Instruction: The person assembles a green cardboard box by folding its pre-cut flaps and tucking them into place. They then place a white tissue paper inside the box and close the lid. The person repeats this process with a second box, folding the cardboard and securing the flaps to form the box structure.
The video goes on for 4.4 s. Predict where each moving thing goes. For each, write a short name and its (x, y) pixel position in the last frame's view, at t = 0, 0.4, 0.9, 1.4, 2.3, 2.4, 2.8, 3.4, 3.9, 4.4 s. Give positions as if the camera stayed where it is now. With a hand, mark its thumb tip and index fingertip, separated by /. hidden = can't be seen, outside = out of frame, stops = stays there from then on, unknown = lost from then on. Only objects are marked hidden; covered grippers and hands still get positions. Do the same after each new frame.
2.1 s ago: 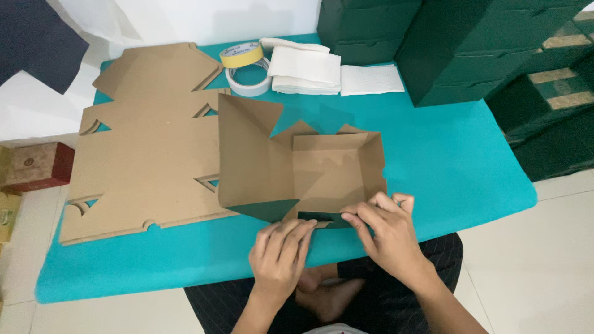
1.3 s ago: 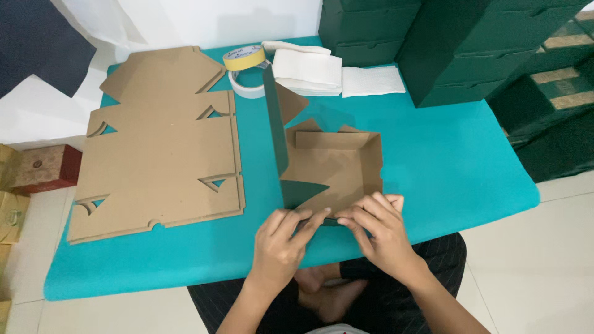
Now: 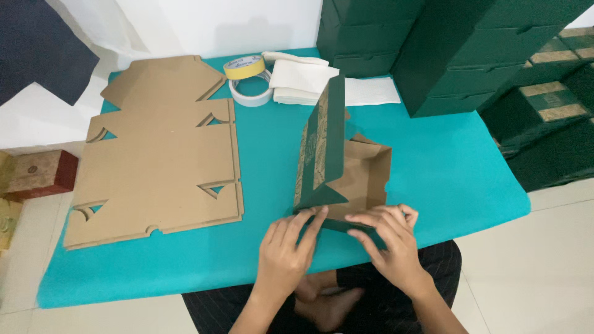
green cardboard box: (342, 184) (339, 182) (332, 174) (326, 173) (337, 171) (337, 171) (338, 171) (332, 175) (328, 175) (324, 177)
left hand: (317, 228)/(326, 210) (338, 257)/(306, 212) (267, 179)/(288, 153) (348, 230)/(339, 208) (341, 220)/(330, 223) (343, 220)/(330, 225) (343, 219)/(341, 215) (323, 226)/(315, 231) (320, 225)/(311, 218) (303, 224)/(300, 224)
right hand: (349, 231)/(348, 219) (401, 154)/(374, 147) (352, 252)/(346, 218) (372, 223)/(371, 207) (379, 206)/(386, 205) (374, 208)/(381, 206) (372, 211)/(375, 209) (376, 219)/(362, 214) (361, 219)/(348, 209) (353, 217)/(353, 217)

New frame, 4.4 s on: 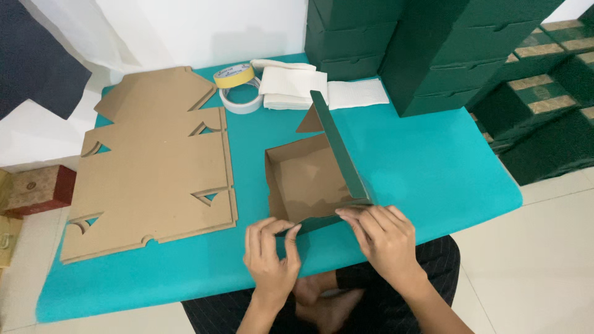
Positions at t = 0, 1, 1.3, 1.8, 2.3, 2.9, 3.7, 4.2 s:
green cardboard box: (314, 180) (317, 177) (317, 177) (316, 178) (314, 178) (326, 178) (301, 197) (302, 203)
left hand: (294, 227)/(292, 227) (312, 226)/(299, 226) (309, 227)/(300, 225) (314, 230)/(321, 223) (310, 223)/(330, 216) (265, 220)/(263, 194) (291, 250)/(279, 233) (290, 251)/(278, 237)
right hand: (344, 218)/(344, 218) (337, 222)/(338, 215) (336, 223)/(340, 218) (343, 223)/(335, 217) (346, 223)/(336, 216) (360, 215)/(356, 214) (364, 147)/(362, 147) (299, 96)/(295, 76)

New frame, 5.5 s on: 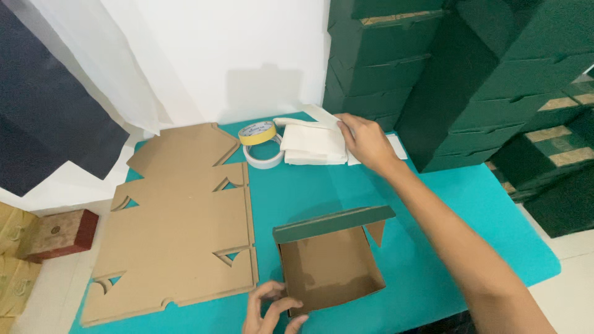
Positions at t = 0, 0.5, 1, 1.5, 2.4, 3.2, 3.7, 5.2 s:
green cardboard box: (329, 263) (328, 264) (328, 268) (327, 267) (331, 277) (336, 267) stops
white tissue paper: (322, 116) (465, 169) (327, 257) (322, 261) (327, 276) hidden hidden hidden
left hand: (305, 309)/(300, 304) (304, 313)/(296, 303) (300, 316)/(297, 307) (300, 317)/(297, 309) (279, 258)/(270, 229) (277, 295)/(289, 269) (284, 300)/(292, 272) (318, 251)/(300, 213)
right hand: (340, 124)/(334, 118) (482, 198)/(483, 198) (348, 274)/(330, 262) (347, 284)/(336, 275) (382, 249)/(381, 208) (404, 271)/(387, 262) (395, 290)/(379, 258) (340, 248)/(341, 204)

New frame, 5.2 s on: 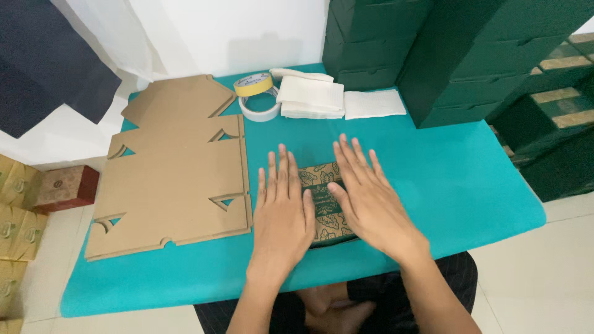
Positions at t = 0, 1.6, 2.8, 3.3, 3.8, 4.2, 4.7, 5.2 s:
green cardboard box: (324, 202) (388, 179) (473, 146) (478, 147) stops
left hand: (308, 191)/(292, 154) (379, 238)/(353, 191) (468, 205)/(455, 163) (470, 206)/(454, 165) (361, 293)/(362, 287) (211, 244)/(209, 230) (205, 247)/(174, 211) (203, 244)/(171, 204)
right hand: (330, 186)/(333, 145) (481, 209)/(480, 184) (534, 163)/(552, 146) (555, 174)/(566, 158) (506, 197)/(504, 197) (235, 237)/(226, 211) (225, 243)/(222, 211) (227, 238)/(221, 208)

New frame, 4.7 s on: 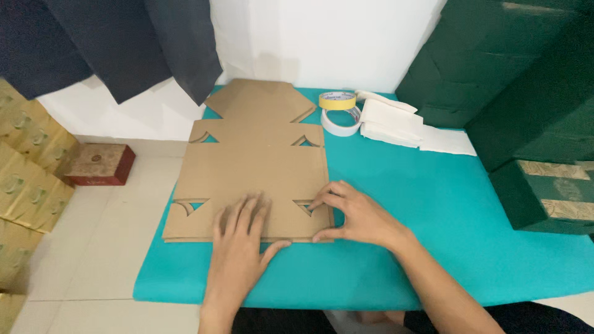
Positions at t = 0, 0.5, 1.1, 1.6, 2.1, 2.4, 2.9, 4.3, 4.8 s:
flat pre-cut cardboard box blank: (254, 167) (254, 167) (255, 168) (273, 170) (317, 195) (371, 220) (358, 211) (360, 199) (368, 205)
left hand: (290, 242)/(267, 200) (287, 240)/(264, 193) (278, 243)/(270, 209) (259, 226)/(261, 208) (322, 284)/(325, 255) (388, 294)/(388, 267) (369, 283)/(368, 277) (360, 284)/(359, 252) (358, 219)/(365, 224)
right hand: (314, 242)/(310, 210) (314, 237)/(310, 206) (319, 212)/(324, 209) (368, 187)/(357, 174) (396, 181)/(394, 145) (447, 219)/(447, 191) (417, 284)/(405, 266) (414, 274)/(406, 247) (389, 277)/(393, 245)

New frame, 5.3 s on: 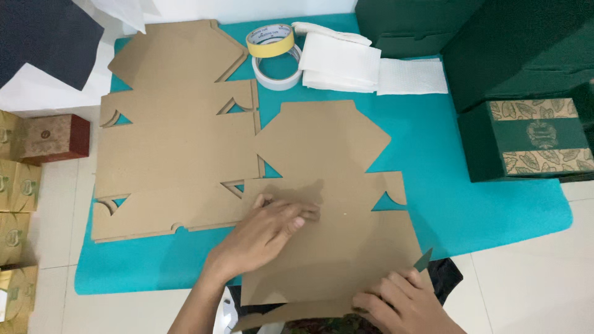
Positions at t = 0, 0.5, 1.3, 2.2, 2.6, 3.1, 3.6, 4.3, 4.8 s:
flat pre-cut cardboard box blank: (327, 213) (336, 208) (329, 172) (328, 171) (327, 170) (325, 172) (330, 175) (333, 222) (367, 194)
left hand: (302, 217)/(316, 225) (304, 201)/(307, 210) (339, 254)/(330, 212) (314, 242)/(319, 212) (298, 245)/(302, 215) (257, 232)/(231, 210) (239, 203)/(227, 175) (266, 184)/(270, 152) (338, 239)/(321, 192)
right hand: (363, 298)/(359, 299) (377, 254)/(379, 246) (332, 146)/(337, 117) (346, 209)/(364, 165) (373, 206)/(398, 159) (384, 206)/(400, 163) (406, 191)/(426, 154) (419, 221)/(419, 199) (448, 238)/(450, 228)

